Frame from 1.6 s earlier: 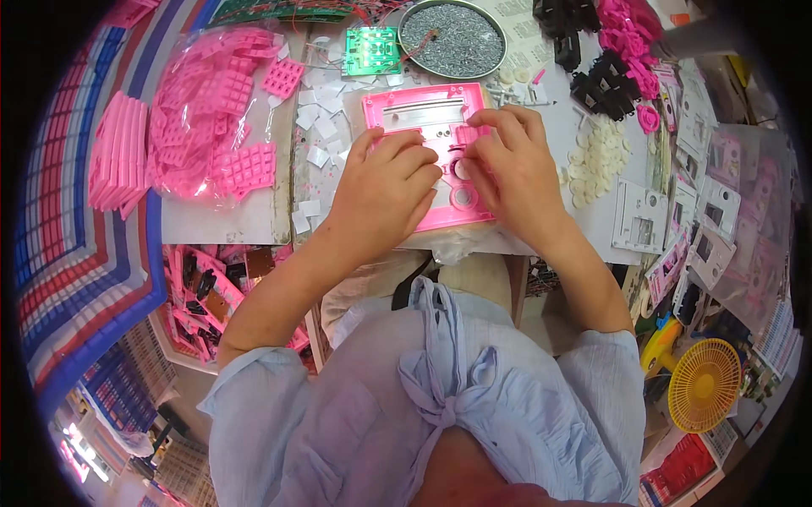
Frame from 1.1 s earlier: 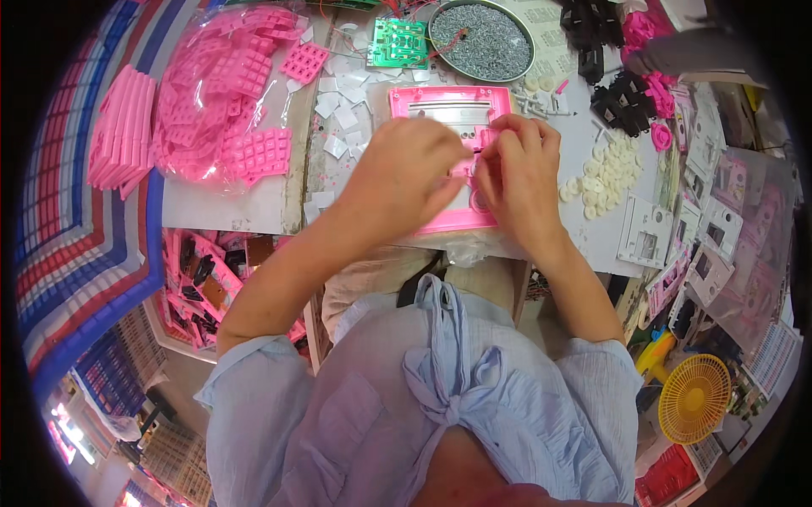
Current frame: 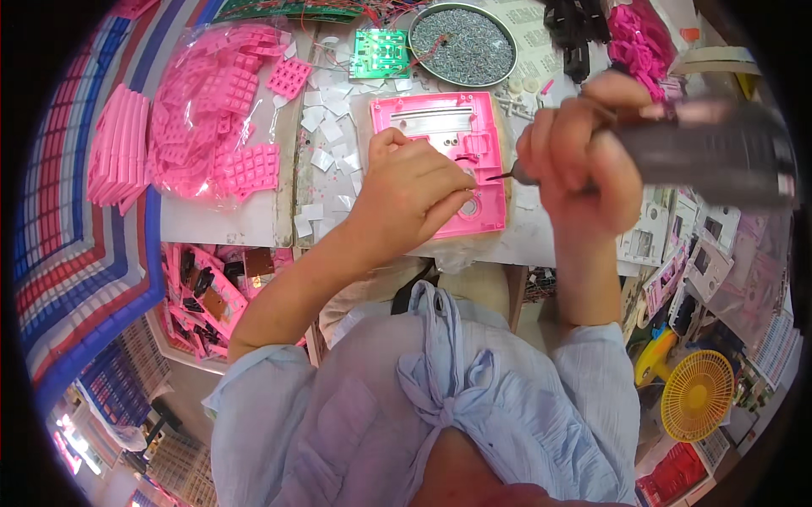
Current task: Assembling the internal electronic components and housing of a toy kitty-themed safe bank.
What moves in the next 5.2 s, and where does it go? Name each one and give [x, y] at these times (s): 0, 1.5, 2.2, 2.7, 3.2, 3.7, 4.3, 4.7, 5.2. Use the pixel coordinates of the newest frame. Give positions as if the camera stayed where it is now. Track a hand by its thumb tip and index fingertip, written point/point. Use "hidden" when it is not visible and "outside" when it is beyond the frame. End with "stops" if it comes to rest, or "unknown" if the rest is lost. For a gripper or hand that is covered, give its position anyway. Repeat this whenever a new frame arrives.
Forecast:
gray electric screwdriver: [672, 155] [692, 106] hidden hidden hidden hidden hidden hidden hidden
pink keypad button grid: [288, 79] [293, 76] [377, 171] [428, 213] [409, 162] stops
green and brown circuit board with wires: [379, 53] [379, 53] [379, 53] [379, 53] [379, 53] [381, 52] outside [375, 56] [370, 115]
left hand: [461, 192]/[467, 186] [306, 67]/[287, 66] [341, 154]/[364, 178] [359, 211]/[377, 210] [329, 189]/[340, 186] [365, 66]/[337, 85] [288, 31]/[270, 28] [286, 132]/[270, 114] [261, 103]/[234, 93]
right hand: [602, 142]/[585, 58] [618, 98]/[600, 54] [458, 198]/[443, 171] [433, 209]/[434, 182] [420, 157]/[421, 119] [404, 253]/[400, 156] [447, 154]/[412, 113] [399, 51]/[391, 38] [398, 111]/[386, 90]

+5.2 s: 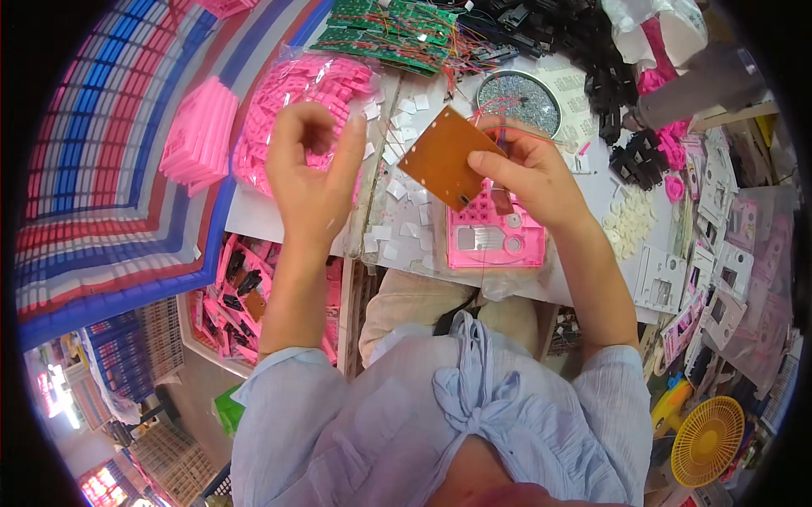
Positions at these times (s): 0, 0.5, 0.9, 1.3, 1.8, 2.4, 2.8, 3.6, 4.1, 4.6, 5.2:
green and brown circuit board with wires: [450, 157] [459, 183] [431, 169] [426, 176] [492, 252] [494, 261] [483, 259] [482, 200] stops
left hand: [366, 130]/[345, 117] [429, 195]/[449, 183] [401, 182]/[429, 166] [398, 189]/[433, 161] [460, 254]/[485, 246] [471, 288]/[479, 272] [447, 273]/[463, 259] [444, 312]/[453, 258] [442, 241]/[439, 217] [452, 244]/[456, 211] [457, 253]/[468, 218]
right hand: [471, 158]/[461, 140] [487, 176]/[464, 159] [513, 184]/[492, 190] [462, 188]/[436, 210] [566, 296]/[575, 256] [510, 266]/[490, 235] [533, 286]/[516, 196] [473, 192]/[468, 177] [467, 187]/[464, 169] [469, 194]/[468, 162] [479, 246]/[482, 205]

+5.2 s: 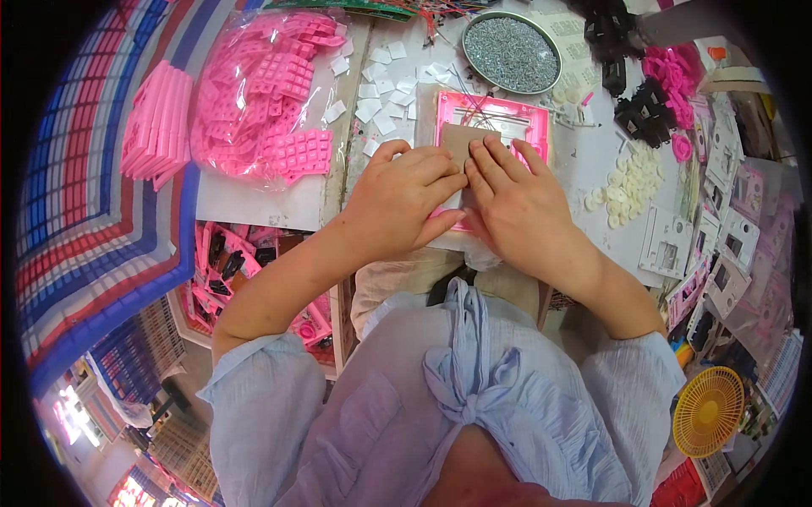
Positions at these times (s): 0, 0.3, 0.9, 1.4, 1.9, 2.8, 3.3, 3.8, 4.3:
gray electric screwdriver: [691, 22] [691, 22] [691, 22] [704, 56] [718, 141] [700, 123] [635, 109] [599, 102] [649, 155]
left hand: [449, 218]/[459, 178] [451, 221]/[461, 184] [505, 63]/[497, 58] [519, 74]/[497, 67] [505, 171]/[508, 164] [509, 37]/[503, 40] [478, 138]/[467, 135] [470, 175]/[468, 170] [477, 185]/[469, 177]

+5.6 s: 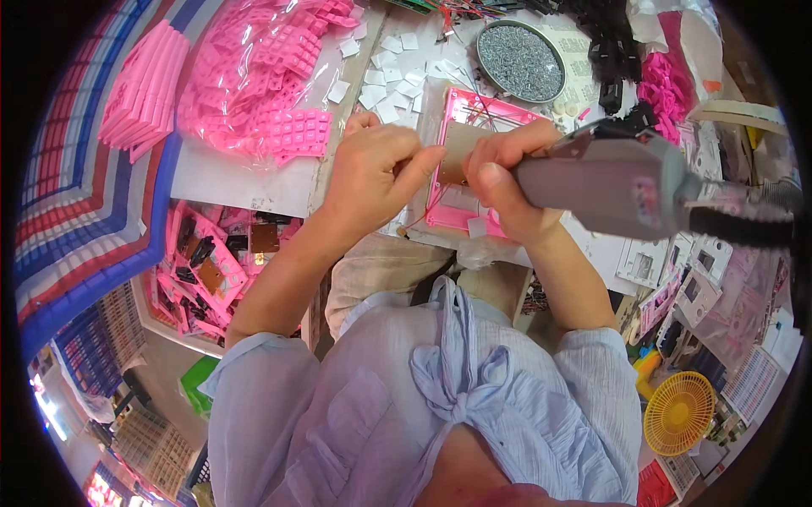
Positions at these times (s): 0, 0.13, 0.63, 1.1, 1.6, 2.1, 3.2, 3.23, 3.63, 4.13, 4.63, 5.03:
gray electric screwdriver: [590, 181] [585, 191] [631, 176] [570, 102] [597, 50] stops
left hand: [436, 159]/[408, 170] [444, 171]/[430, 172] [460, 187]/[453, 178] [476, 240]/[470, 220] [471, 185]/[459, 189] [450, 188]/[443, 192] [445, 191]/[447, 190] [447, 191]/[450, 190] [476, 205]/[479, 194] [460, 194]/[457, 187] [456, 186]/[466, 172] [454, 183]/[454, 170]
right hand: [476, 167]/[499, 154] [467, 173]/[489, 158] [537, 168]/[544, 120] [456, 100]/[473, 93] [491, 164]/[486, 138] [471, 185]/[472, 178] [477, 184]/[481, 166] [479, 182]/[484, 165] [491, 209]/[490, 194] [482, 217]/[489, 209] [467, 215]/[469, 202] [470, 227]/[461, 209]

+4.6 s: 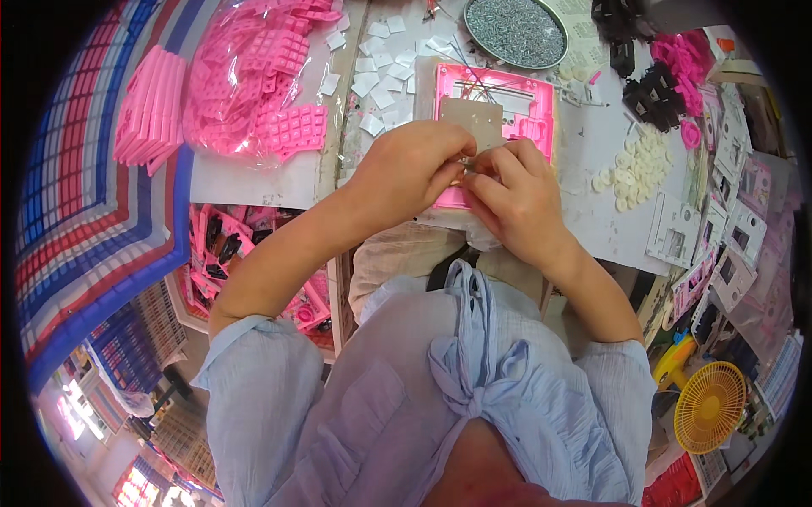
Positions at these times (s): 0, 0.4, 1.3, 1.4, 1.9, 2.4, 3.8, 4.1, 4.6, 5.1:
left hand: [459, 166]/[467, 150] [458, 162]/[456, 149] [443, 94]/[444, 116] [450, 91]/[451, 117] [453, 126]/[453, 120] [470, 179]/[475, 167] [480, 234]/[504, 221] [476, 234]/[504, 217] [473, 105]/[464, 94] [468, 96]/[458, 82]
right hand: [475, 194]/[474, 180] [480, 206]/[468, 188] [483, 211]/[461, 176] [477, 204]/[458, 169] [484, 215]/[450, 175] [506, 191]/[502, 154] [518, 234]/[523, 220] [533, 232]/[526, 212] [502, 105]/[491, 91] [484, 94]/[494, 89]

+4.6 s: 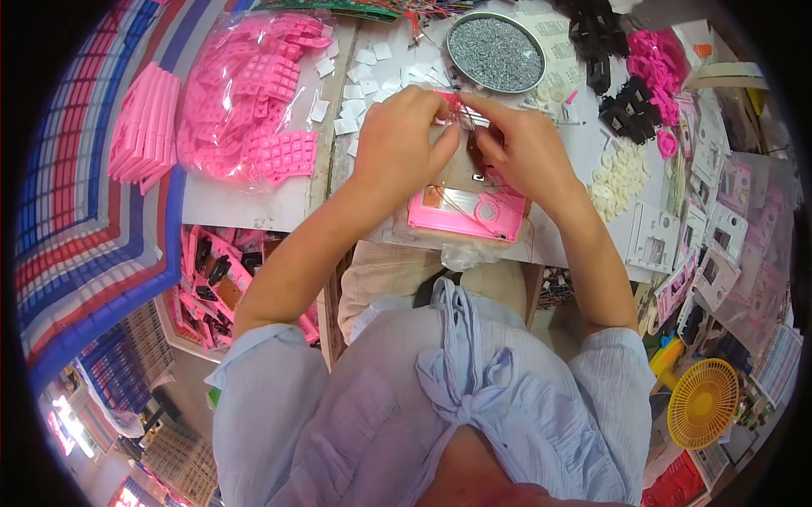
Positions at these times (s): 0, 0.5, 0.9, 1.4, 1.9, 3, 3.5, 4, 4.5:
left hand: [454, 130]/[446, 120] [450, 121]/[440, 107] [462, 119]/[438, 106] [462, 106]/[442, 93] [453, 95]/[450, 88] [469, 119]/[467, 114] [484, 143]/[480, 139] [479, 137]/[476, 128] [476, 129]/[473, 123]
right hand: [482, 129]/[472, 116] [465, 118]/[475, 113] [485, 117]/[503, 114] [469, 172]/[462, 152] [473, 189]/[458, 152] [495, 157]/[500, 156] [494, 175]/[499, 169] [498, 171]/[502, 165] [497, 150]/[501, 139]

